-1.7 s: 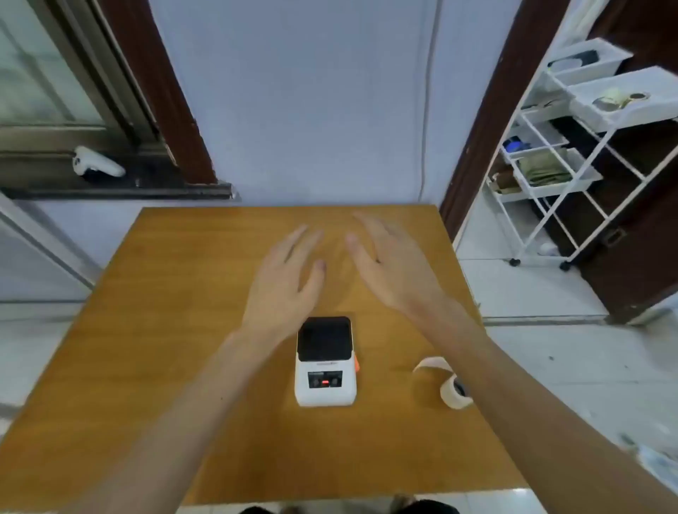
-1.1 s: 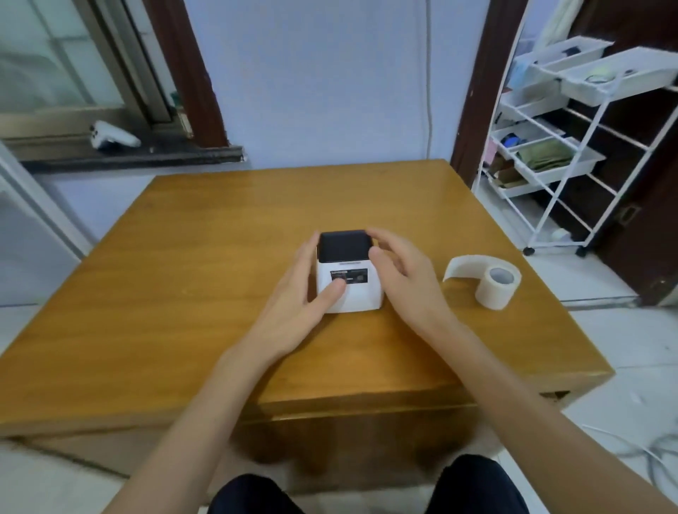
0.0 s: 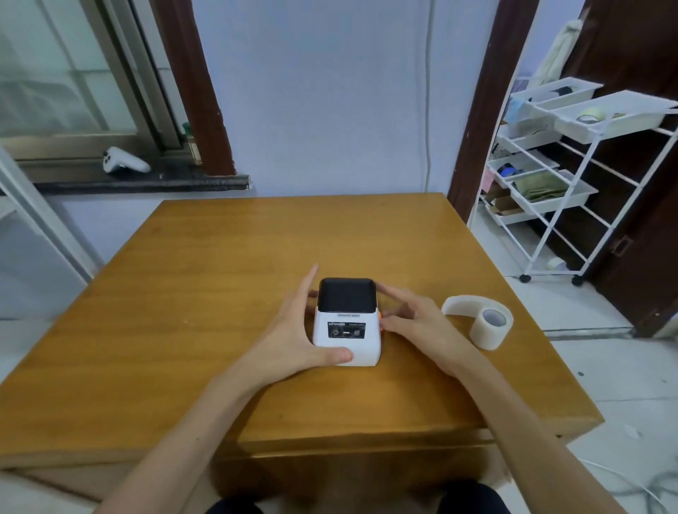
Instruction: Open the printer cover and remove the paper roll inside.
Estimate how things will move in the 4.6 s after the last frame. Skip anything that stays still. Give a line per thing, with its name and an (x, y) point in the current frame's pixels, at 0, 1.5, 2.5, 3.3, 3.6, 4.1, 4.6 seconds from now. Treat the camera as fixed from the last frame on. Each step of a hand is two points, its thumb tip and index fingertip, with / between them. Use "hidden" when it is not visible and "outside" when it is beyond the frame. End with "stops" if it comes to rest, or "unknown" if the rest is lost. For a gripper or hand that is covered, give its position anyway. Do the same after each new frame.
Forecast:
white label printer with black cover: (347, 322) (348, 322) (348, 318) (356, 336) stops
small white paper roll: hidden hidden (345, 307) (349, 321) stops
left hand: (354, 357)/(318, 261) (358, 364)/(321, 261) (359, 364)/(321, 259) (359, 393)/(332, 274) (360, 381)/(332, 271) (358, 375)/(333, 271) (358, 373)/(333, 271)
right hand: (379, 320)/(370, 277) (363, 303)/(367, 265) (373, 245)/(374, 257) (358, 314)/(351, 306) (352, 326)/(343, 314) (349, 324)/(343, 316) (351, 319)/(343, 316)

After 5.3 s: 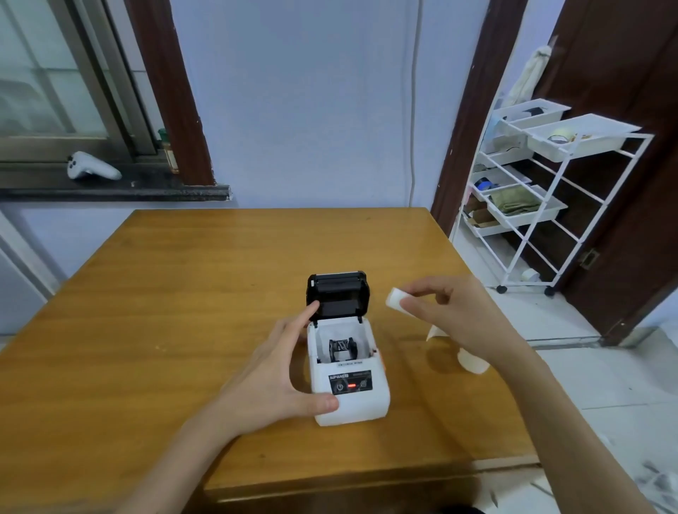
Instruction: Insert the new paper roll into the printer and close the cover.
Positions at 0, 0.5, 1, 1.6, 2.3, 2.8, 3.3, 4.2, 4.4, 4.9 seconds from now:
small white paper roll: (402, 302) (403, 313) (400, 317) (400, 317) (400, 317) (400, 317) hidden hidden hidden hidden
large white label roll with loose end: (474, 360) (474, 360) (474, 360) (478, 357) (473, 349) (438, 326) (365, 315) (346, 327) stops
left hand: (345, 407)/(323, 298) (343, 408)/(324, 300) (341, 408)/(323, 300) (341, 408)/(323, 300) (344, 408)/(322, 300) (342, 407)/(321, 298) (342, 407)/(319, 297) (329, 332)/(324, 312) (327, 338)/(320, 310) (348, 353)/(340, 330)
right hand: (404, 299)/(397, 295) (399, 296)/(396, 303) (449, 321)/(459, 309) (456, 327)/(481, 319) (445, 344)/(476, 333) (431, 317)/(438, 334) (362, 305)/(366, 317) (341, 316)/(342, 321) (344, 316)/(344, 318) (340, 323)/(338, 327)

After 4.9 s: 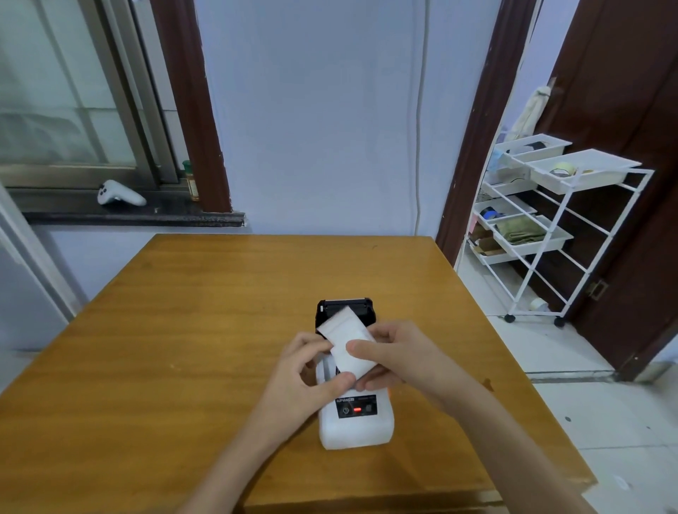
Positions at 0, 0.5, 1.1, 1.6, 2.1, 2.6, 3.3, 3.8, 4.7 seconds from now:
large white label roll with loose end: (354, 354) (354, 347) (355, 345) (358, 346) (368, 343) (370, 347) (364, 339) (366, 338) (354, 358)
left hand: (355, 376)/(347, 354) (348, 364)/(346, 357) (348, 362)/(353, 353) (335, 339)/(340, 329) (324, 328)/(328, 327) (315, 314)/(320, 315) (315, 330)/(319, 328) stops
right hand: (347, 347)/(345, 351) (356, 334)/(338, 340) (356, 326)/(333, 337) (358, 331)/(336, 340) (369, 330)/(348, 330) (367, 340)/(350, 337) (369, 333)/(353, 325) (363, 335)/(349, 328) (350, 346)/(342, 334)

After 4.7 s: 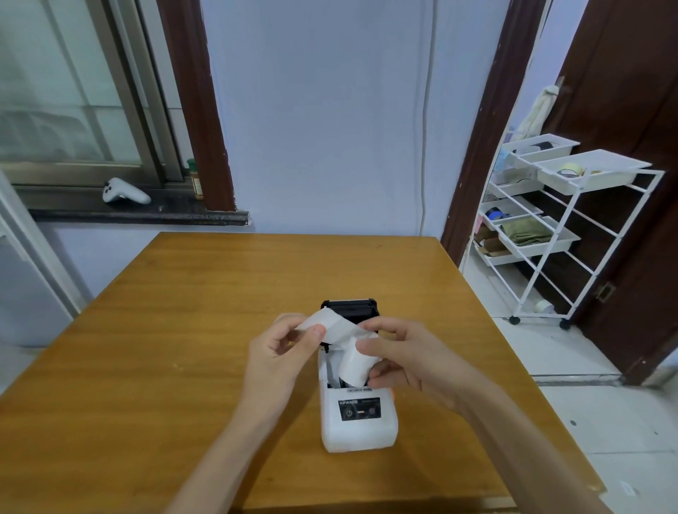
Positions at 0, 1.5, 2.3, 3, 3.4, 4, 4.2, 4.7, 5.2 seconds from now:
large white label roll with loose end: (358, 360) (356, 348) (351, 339) (354, 337) (362, 332) (366, 343) (369, 343) (365, 352) (362, 360)
left hand: (321, 330)/(326, 328) (342, 314)/(333, 344) (358, 328)/(333, 318) (358, 328)/(336, 304) (360, 317)/(340, 302) (317, 290)/(323, 289) (320, 293)/(327, 291) (326, 295)/(331, 289) (327, 290)/(332, 294)
right hand: (354, 348)/(345, 335) (354, 342)/(346, 326) (337, 344)/(334, 335) (358, 325)/(339, 321) (360, 318)/(340, 317) (370, 327)/(345, 321) (374, 329)/(365, 319) (371, 337)/(351, 331) (358, 359)/(348, 345)

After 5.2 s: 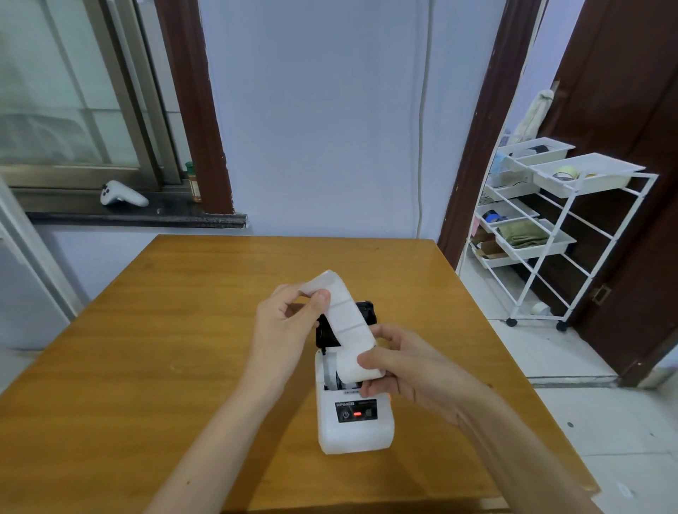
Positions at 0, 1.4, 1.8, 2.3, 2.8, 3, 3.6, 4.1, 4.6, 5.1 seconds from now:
large white label roll with loose end: (359, 361) (347, 354) (352, 363) (358, 359) (349, 358) (355, 357) (357, 356) (348, 358) (355, 364) (349, 362)
left hand: (324, 293)/(329, 296) (331, 331)/(325, 353) (332, 351)/(331, 348) (347, 361)/(350, 330) (342, 357)/(345, 337) (349, 357)/(350, 339) (352, 348)/(349, 329) (332, 348)/(340, 342) (340, 339)/(338, 373) (334, 377)/(345, 378)
right hand: (355, 361)/(345, 347) (347, 358)/(342, 349) (355, 361)/(345, 351) (362, 349)/(351, 336) (365, 325)/(341, 330) (360, 347)/(345, 334) (365, 344)/(346, 331) (352, 361)/(339, 336) (361, 358)/(350, 349) (355, 354)/(346, 347)

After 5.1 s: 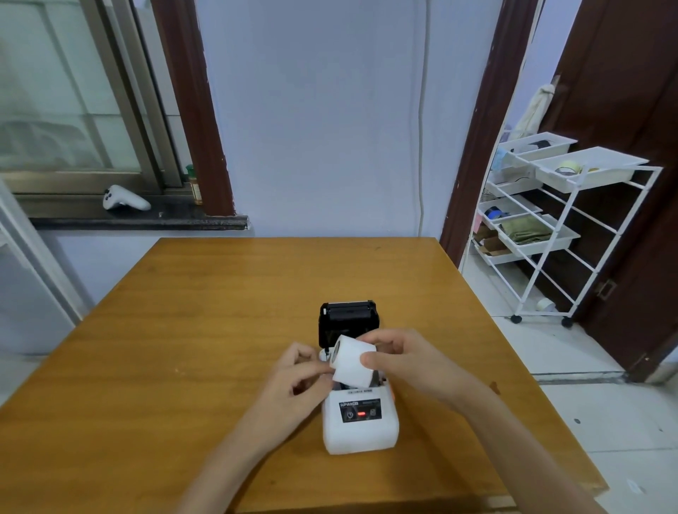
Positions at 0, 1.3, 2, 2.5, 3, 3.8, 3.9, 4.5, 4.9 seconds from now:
large white label roll with loose end: (353, 361) (352, 372) (352, 372) (351, 371) (350, 373) (355, 375) (355, 374) (355, 374) hidden
left hand: (338, 377)/(349, 378) (327, 375)/(340, 376) (327, 372)/(341, 375) (325, 372)/(342, 374) (319, 370)/(338, 372) (323, 374)/(325, 341) (323, 371)/(317, 328) (318, 358)/(335, 329) (335, 369)/(347, 353)
right hand: (359, 353)/(349, 347) (355, 370)/(347, 353) (352, 377)/(342, 359) (349, 358)/(345, 356) (351, 389)/(344, 382) (373, 382)/(357, 364) (393, 362)/(378, 353) (396, 332)/(368, 325) (377, 365)/(368, 344)

